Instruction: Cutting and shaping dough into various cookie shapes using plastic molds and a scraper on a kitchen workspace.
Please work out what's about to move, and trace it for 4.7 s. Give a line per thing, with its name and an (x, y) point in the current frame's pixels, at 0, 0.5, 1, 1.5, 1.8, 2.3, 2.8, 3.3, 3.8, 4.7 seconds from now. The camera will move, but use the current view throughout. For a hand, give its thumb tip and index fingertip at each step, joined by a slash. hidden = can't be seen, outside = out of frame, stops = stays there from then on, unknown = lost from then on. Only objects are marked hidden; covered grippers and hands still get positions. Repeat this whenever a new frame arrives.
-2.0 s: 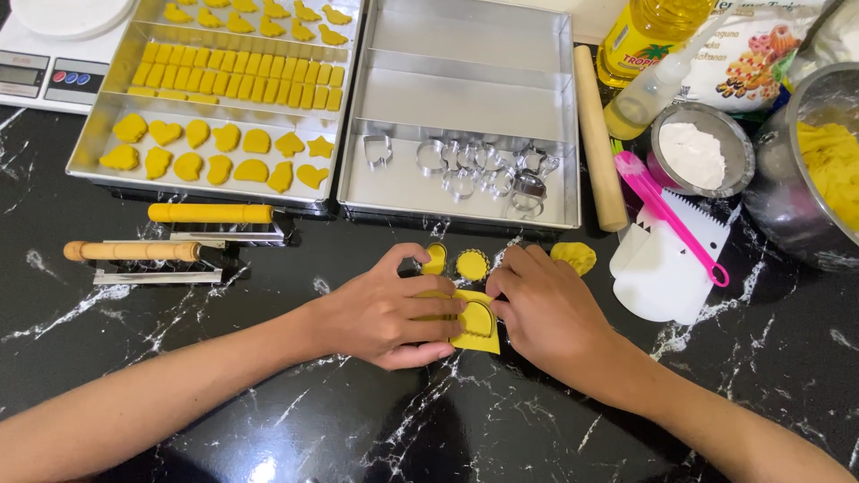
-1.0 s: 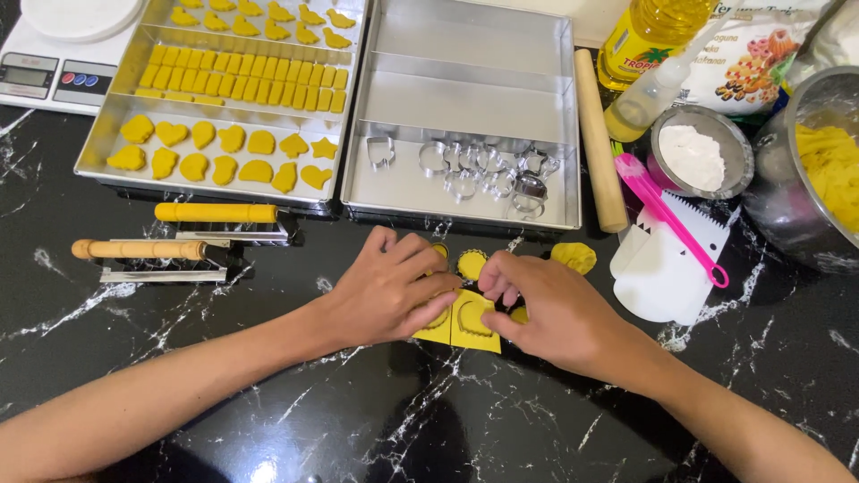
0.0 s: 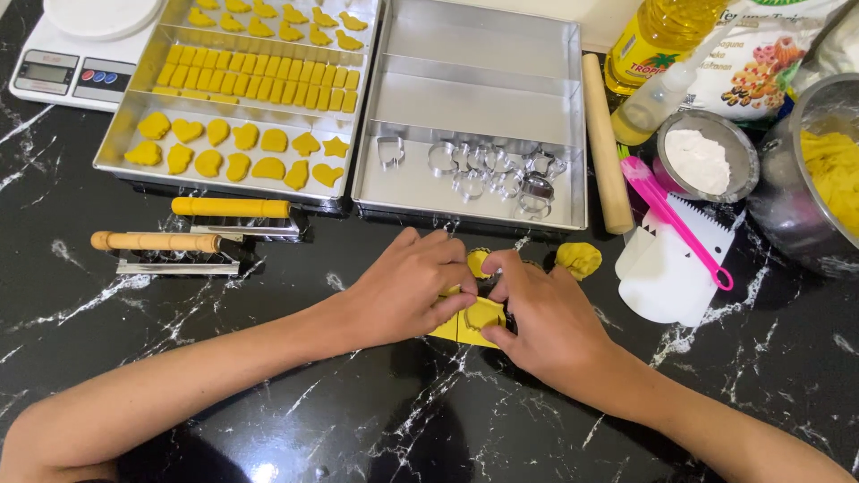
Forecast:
yellow dough ball: (578, 259) (578, 259) (578, 259) (578, 259) (578, 259) (581, 255) (571, 262) (577, 243) (564, 195) (554, 161)
square yellow dough scrap: (481, 326) (484, 330) (486, 331) (516, 337) (568, 273) (569, 254) hidden hidden hidden hidden
left hand: (463, 304)/(464, 298) (477, 328)/(477, 323) (477, 320)/(479, 322) (482, 320)/(486, 319) (537, 267)/(535, 263) (545, 257)/(545, 239) (547, 260)/(546, 238) (578, 280)/(604, 186) (572, 197)/(572, 192) (542, 151)/(563, 160)
right hand: (488, 336)/(485, 272) (491, 333)/(485, 277) (494, 342)/(499, 314) (534, 343)/(539, 318) (593, 272)/(587, 258) (580, 274)/(576, 233) (569, 283)/(563, 256) (562, 242)/(543, 223) (617, 219)/(585, 209) (624, 162)/(542, 175)

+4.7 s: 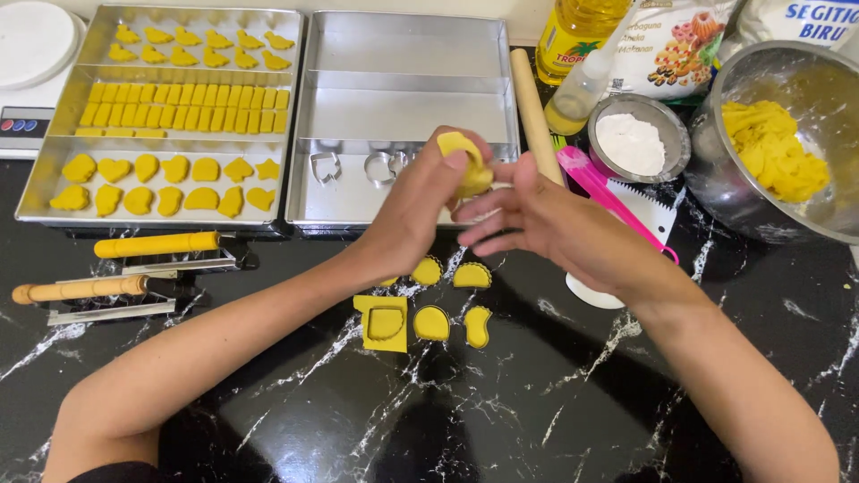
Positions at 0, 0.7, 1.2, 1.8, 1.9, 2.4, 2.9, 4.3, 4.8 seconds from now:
yellow dough ball: (464, 164) (501, 189) (552, 248) (537, 261) (525, 262) (542, 259) stops
left hand: (455, 154)/(482, 160) (494, 254)/(502, 127) (456, 217)/(466, 158) (355, 312)/(344, 296) (343, 316)/(322, 303) (356, 300)/(350, 294) (364, 295)/(359, 290) (369, 294)/(363, 289) (369, 311)/(362, 302)
right hand: (531, 158)/(466, 176) (495, 192)/(480, 177) (531, 261)/(530, 248) (533, 271)/(518, 234) (505, 275)/(498, 237) (395, 341)/(396, 312) (399, 339)/(397, 311) (401, 334)/(403, 318) (401, 336)/(393, 295)

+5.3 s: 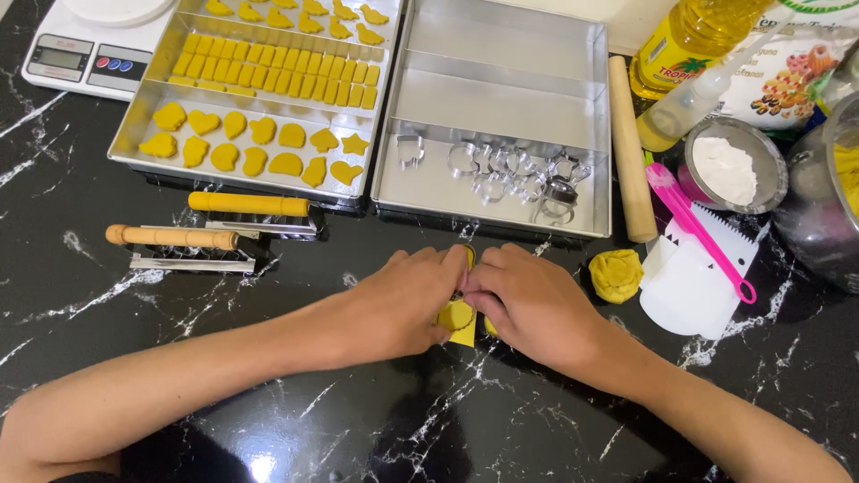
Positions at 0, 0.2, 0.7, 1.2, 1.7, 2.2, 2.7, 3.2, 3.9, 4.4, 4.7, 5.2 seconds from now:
yellow dough ball: (615, 275) (615, 275) (615, 275) (615, 275) (615, 275) (615, 275) (612, 274) (625, 278) (625, 237) (643, 273) (625, 226) (581, 217)
square yellow dough scrap: (459, 323) (460, 321) (463, 323) (460, 328) (504, 321) (622, 278) (614, 270) hidden hidden hidden hidden hidden
left hand: (444, 335)/(454, 282) (445, 327)/(455, 277) (444, 326)/(458, 276) (442, 335)/(448, 309) (486, 330)/(478, 317) (612, 286)/(589, 278) (594, 267)/(572, 259) (593, 264)/(577, 245) (609, 244)/(577, 223) (611, 226)/(568, 222) (634, 263)/(624, 202) (592, 240)/(617, 190)
right hand: (475, 301)/(474, 293) (476, 309)/(471, 291) (477, 318)/(482, 309) (478, 334)/(479, 324) (526, 325)/(523, 313) (649, 277)/(638, 276) (605, 309)/(601, 242) (620, 312)/(607, 260) (615, 203)/(599, 218) (658, 192)/(645, 261) (695, 165)/(607, 201) (721, 177)/(602, 179)

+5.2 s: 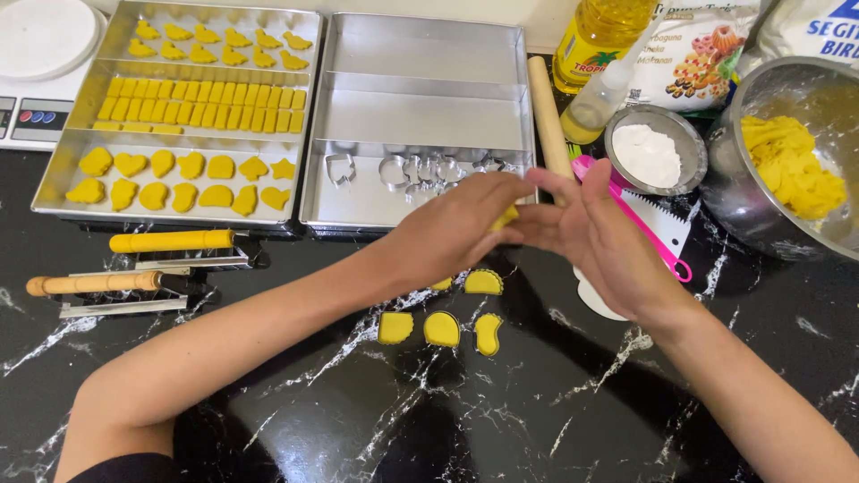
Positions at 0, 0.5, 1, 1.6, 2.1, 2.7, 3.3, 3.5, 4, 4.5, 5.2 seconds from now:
yellow dough ball: (502, 217) (475, 207) (511, 195) (543, 226) (563, 220) (563, 230) (496, 213) (493, 228) (473, 225) (524, 216) (551, 215)
left hand: (514, 239)/(528, 188) (505, 205)/(474, 233) (533, 238)/(529, 160) (484, 173)/(518, 122) (491, 167)/(522, 157) (523, 217)/(528, 190) (514, 237)/(516, 193) (514, 242)/(501, 224) (514, 221)/(485, 228) (528, 248)/(541, 158) (537, 284)/(535, 140)
right hand: (608, 166)/(520, 177) (572, 183)/(522, 179) (561, 191)/(490, 211) (545, 188)/(517, 201) (571, 158)/(531, 209) (575, 161)/(545, 225) (577, 179)/(515, 208) (558, 185)/(525, 220) (544, 199)/(494, 232) (539, 209)/(498, 183) (525, 216)/(520, 201)

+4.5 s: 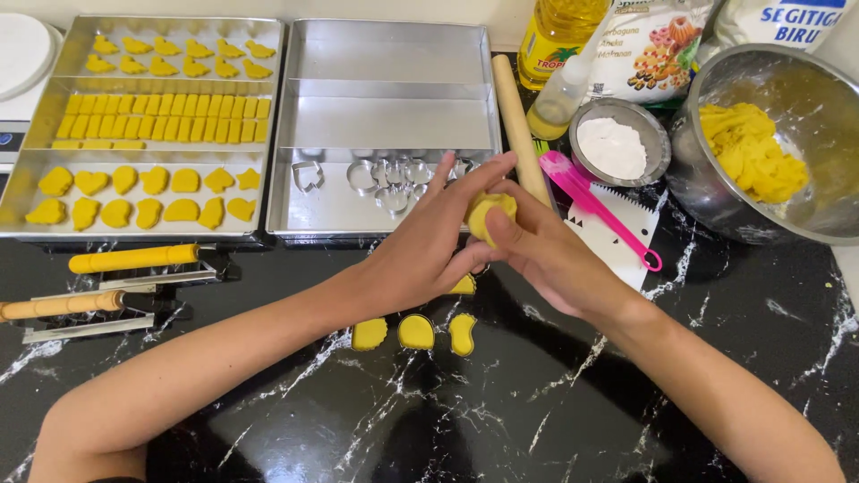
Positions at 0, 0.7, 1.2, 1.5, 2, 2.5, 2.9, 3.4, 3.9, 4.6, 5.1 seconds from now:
yellow dough ball: (491, 217) (519, 216) (554, 227) (536, 238) (512, 266) (479, 239) (446, 211) stops
round fluted metal cutter: (413, 283) (413, 283) (413, 283) (413, 283) (413, 283) (413, 283) (410, 276) (409, 273) (406, 270) (440, 255) (440, 253)
left hand: (497, 250)/(504, 160) (507, 285)/(497, 143) (494, 230)/(488, 151) (491, 228)/(489, 171) (462, 232)/(472, 222) (359, 284)/(370, 263) (364, 299)/(374, 264) (365, 296)/(375, 262) (364, 295)/(375, 263) (380, 320)/(386, 285) (380, 320)/(387, 282)
right hand: (504, 211)/(466, 186) (495, 217)/(490, 202) (563, 146)/(556, 221) (516, 181)/(536, 242) (526, 280)/(509, 250) (440, 295)/(434, 261) (410, 299)/(399, 271) (409, 294)/(395, 269) (412, 285)/(400, 252) (441, 275)/(431, 236) (441, 271)/(434, 229)

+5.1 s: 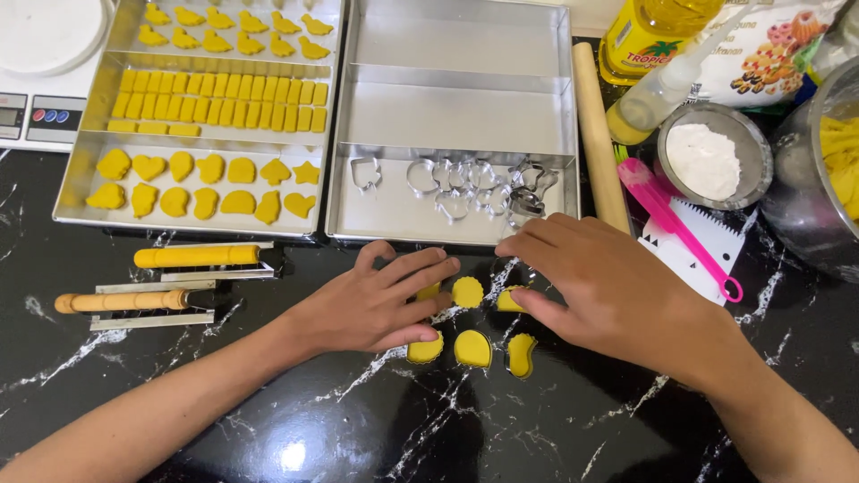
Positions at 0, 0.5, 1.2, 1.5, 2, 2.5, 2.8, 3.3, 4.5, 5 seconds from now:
round fluted metal cutter: (509, 274) (494, 280) (432, 222) (389, 221) (382, 218) (380, 216) (370, 209) (369, 199) (357, 174) (357, 174)
bunch of metal cookie cutters: (479, 185) (479, 185) (479, 185) (479, 185) (487, 185) (506, 192) (505, 195) (508, 207) stops
left hand: (438, 339)/(444, 297) (426, 319)/(434, 272) (426, 322)/(429, 274) (387, 276)/(381, 254) (396, 262)/(396, 229) (401, 264)/(393, 230) (400, 259)/(378, 222) (394, 259)/(366, 214) (378, 265)/(379, 239) (364, 259)/(369, 237)
right hand: (515, 299)/(508, 252) (495, 309)/(488, 267) (435, 242)/(424, 199) (399, 236)/(389, 201) (412, 215)/(374, 183) (481, 229)/(466, 209) (475, 233)/(467, 221) (416, 228)/(384, 201) (430, 335)/(421, 269) (436, 314)/(420, 268)

